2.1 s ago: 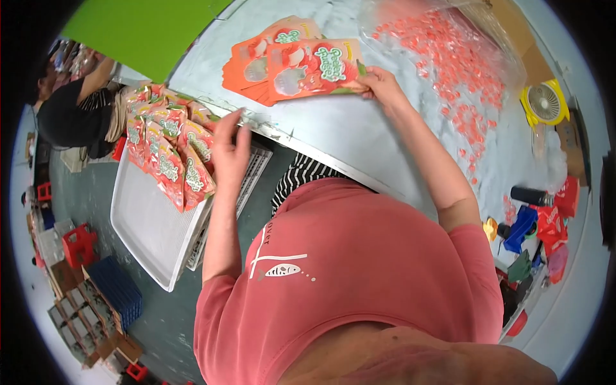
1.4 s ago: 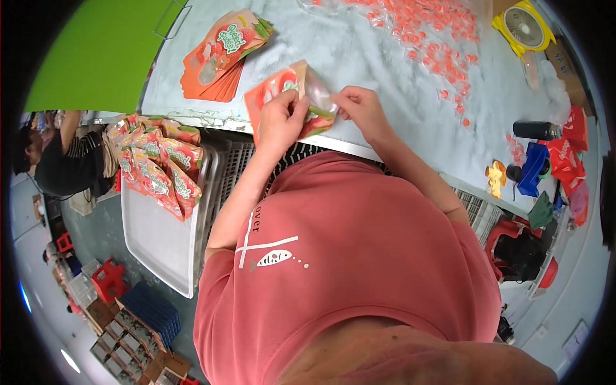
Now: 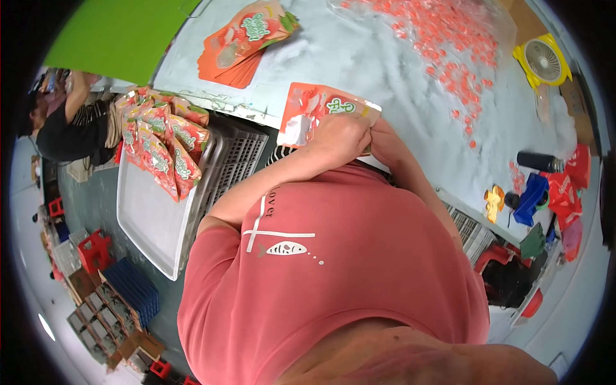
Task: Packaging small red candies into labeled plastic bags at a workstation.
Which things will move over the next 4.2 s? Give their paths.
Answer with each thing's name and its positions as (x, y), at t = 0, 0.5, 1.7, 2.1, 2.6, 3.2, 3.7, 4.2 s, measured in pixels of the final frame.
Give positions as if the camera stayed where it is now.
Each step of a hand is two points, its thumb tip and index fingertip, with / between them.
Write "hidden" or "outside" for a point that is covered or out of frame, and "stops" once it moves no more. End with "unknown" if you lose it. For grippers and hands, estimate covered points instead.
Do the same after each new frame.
orange printed candy pouch: (325, 116) (327, 125) (305, 154) (298, 159) (303, 157) (301, 155) stops
left hand: (368, 132)/(360, 133) (358, 146)/(371, 115) (302, 139)/(302, 137) (291, 147)/(293, 147) (292, 147)/(296, 147) (290, 149)/(294, 149) (286, 151)/(287, 151) (284, 152)/(287, 153)
right hand: (359, 127)/(348, 116) (346, 145)/(337, 133) (427, 124)/(430, 113) (385, 112)/(393, 91) (423, 132)/(424, 118) (341, 109)/(347, 86) (355, 68)/(362, 51) (381, 60)/(391, 44)

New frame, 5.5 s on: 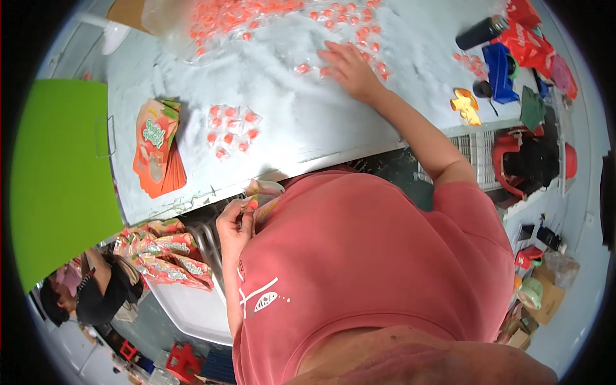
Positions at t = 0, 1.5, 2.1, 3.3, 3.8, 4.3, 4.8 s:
right hand: (331, 70)/(321, 55) (354, 90)/(352, 81) (334, 100)/(330, 84) (395, 73)/(390, 61) (305, 90)/(303, 66) (281, 128)/(268, 94) (278, 84)/(267, 73)

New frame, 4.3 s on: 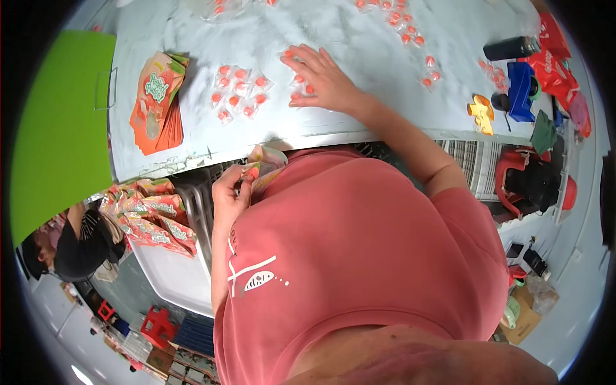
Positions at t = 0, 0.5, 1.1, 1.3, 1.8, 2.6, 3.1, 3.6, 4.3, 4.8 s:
orange printed candy pouch: (260, 169) (259, 168) (259, 169) (260, 168) (245, 174) (206, 166) (208, 169) (207, 167) (211, 143) (234, 112)
handful of wrapped red candies: hidden (267, 87) (265, 90) (254, 90) (246, 87) (245, 84) (241, 85) (249, 84) (257, 68) (228, 40)
left hand: (249, 175)/(251, 170) (246, 179)/(250, 171) (245, 180)/(249, 170) (246, 178)/(249, 172) (233, 182)/(235, 173) (196, 173)/(193, 171) (199, 177)/(196, 169) (198, 175)/(196, 168) (202, 152)/(198, 144) (224, 108)/(219, 100)
right hand: (291, 98)/(283, 61) (296, 52)/(287, 40) (300, 119)/(290, 74) (278, 124)/(259, 78) (263, 90)/(258, 84) (274, 116)/(249, 79) (247, 103)/(215, 85) (263, 100)/(233, 77) (249, 79)/(247, 74) (225, 7)/(221, 21)

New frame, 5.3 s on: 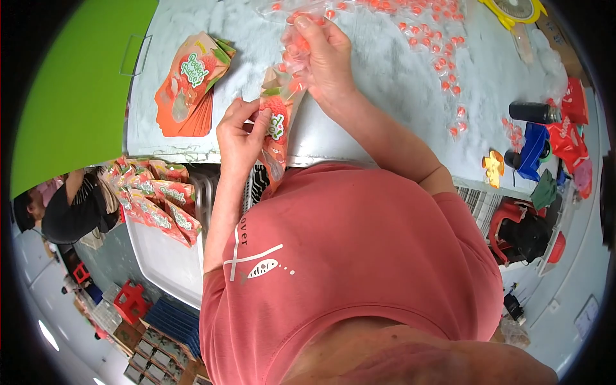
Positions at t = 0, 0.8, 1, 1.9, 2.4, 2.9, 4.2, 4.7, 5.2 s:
orange printed candy pouch: (276, 123) (280, 122) (279, 121) (283, 121) (284, 116) (288, 117) (211, 131) (191, 160) (248, 129)
handful of wrapped red candies: (296, 52) (303, 50) (307, 57) (305, 69) (304, 80) hidden hidden hidden hidden
small bunch of wrapped red candies: hidden hidden hidden hidden hidden hidden (261, 96) (249, 94) (234, 84)
left hand: (267, 111)/(264, 102) (273, 114)/(269, 102) (270, 112)/(266, 101) (270, 113)/(266, 102) (273, 112)/(270, 100) (280, 116)/(278, 102) (203, 155)/(196, 148) (186, 177)/(182, 177) (236, 129)/(229, 118)
right hand: (303, 21)/(297, 23) (307, 22)/(302, 26) (312, 30)/(304, 32) (301, 60)/(292, 55) (303, 62)/(296, 59) (285, 52)/(277, 53) (281, 69)/(281, 45) (252, 112)/(245, 101) (223, 52)/(224, 55)

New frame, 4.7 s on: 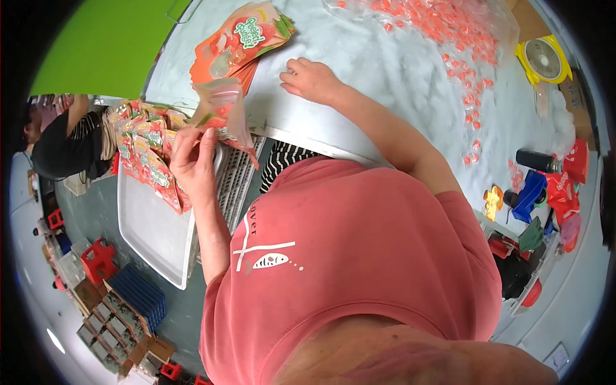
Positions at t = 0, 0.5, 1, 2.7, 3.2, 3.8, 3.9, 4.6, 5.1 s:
orange printed candy pouch: (223, 116) (302, 101) (337, 89) (334, 166) (334, 173) (350, 166) (351, 164) (343, 153) (298, 141)
small bunch of wrapped red candies: (292, 74) (317, 50) hidden hidden hidden hidden hidden hidden hidden
left hand: (212, 132)/(207, 129) (282, 98)/(279, 86) (298, 89)/(297, 76) (319, 124)/(328, 114) (315, 126)/(325, 114) (319, 123)/(324, 111) (319, 121)/(324, 111) (312, 121)/(315, 105) (268, 123)/(266, 108)
right hand: (286, 93)/(283, 80) (310, 20)/(306, 23) (322, 55)/(314, 40) (344, 163)/(351, 152) (355, 155)/(352, 136) (370, 132)/(363, 114) (370, 131)/(364, 112) (363, 114)/(369, 116) (342, 101)/(347, 100)

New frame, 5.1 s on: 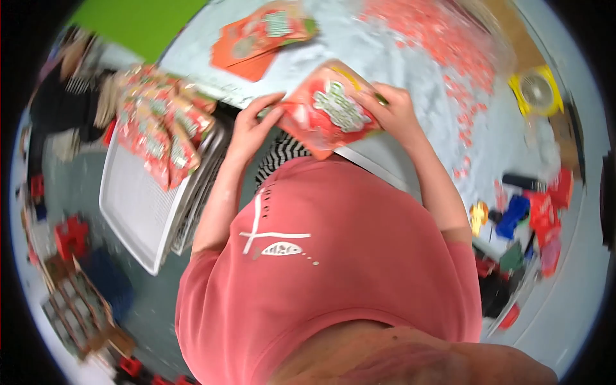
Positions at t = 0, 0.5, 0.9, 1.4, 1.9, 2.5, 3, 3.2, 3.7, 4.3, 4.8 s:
orange printed candy pouch: (329, 109) (220, 127) (134, 138) (145, 155) (134, 126) (132, 123) (135, 129) (136, 147) (132, 140) stops
orange printed candy pouch: (269, 31) (269, 31) (269, 31) (269, 31) (269, 31) (276, 29) (281, 24) (277, 27) (291, 68) (310, 84) (334, 97)
left hand: (282, 108)/(282, 94) (202, 113)/(210, 108) (119, 131)/(119, 127) (149, 137)/(135, 141) (141, 137)/(131, 138) (137, 141)/(130, 139) (139, 139)/(131, 136) (140, 141)/(129, 139) (319, 89)/(316, 87) (336, 111)/(329, 115) (353, 125)/(347, 127)
right hand: (358, 98)/(362, 100) (342, 80)/(338, 78) (335, 113)/(330, 114) (343, 129)/(339, 131) (340, 129)/(338, 130) (320, 34)/(328, 31) (321, 27)/(324, 31) (327, 27)/(324, 30) (334, 97)/(335, 99) (353, 112)/(355, 107) (366, 119)/(357, 107)

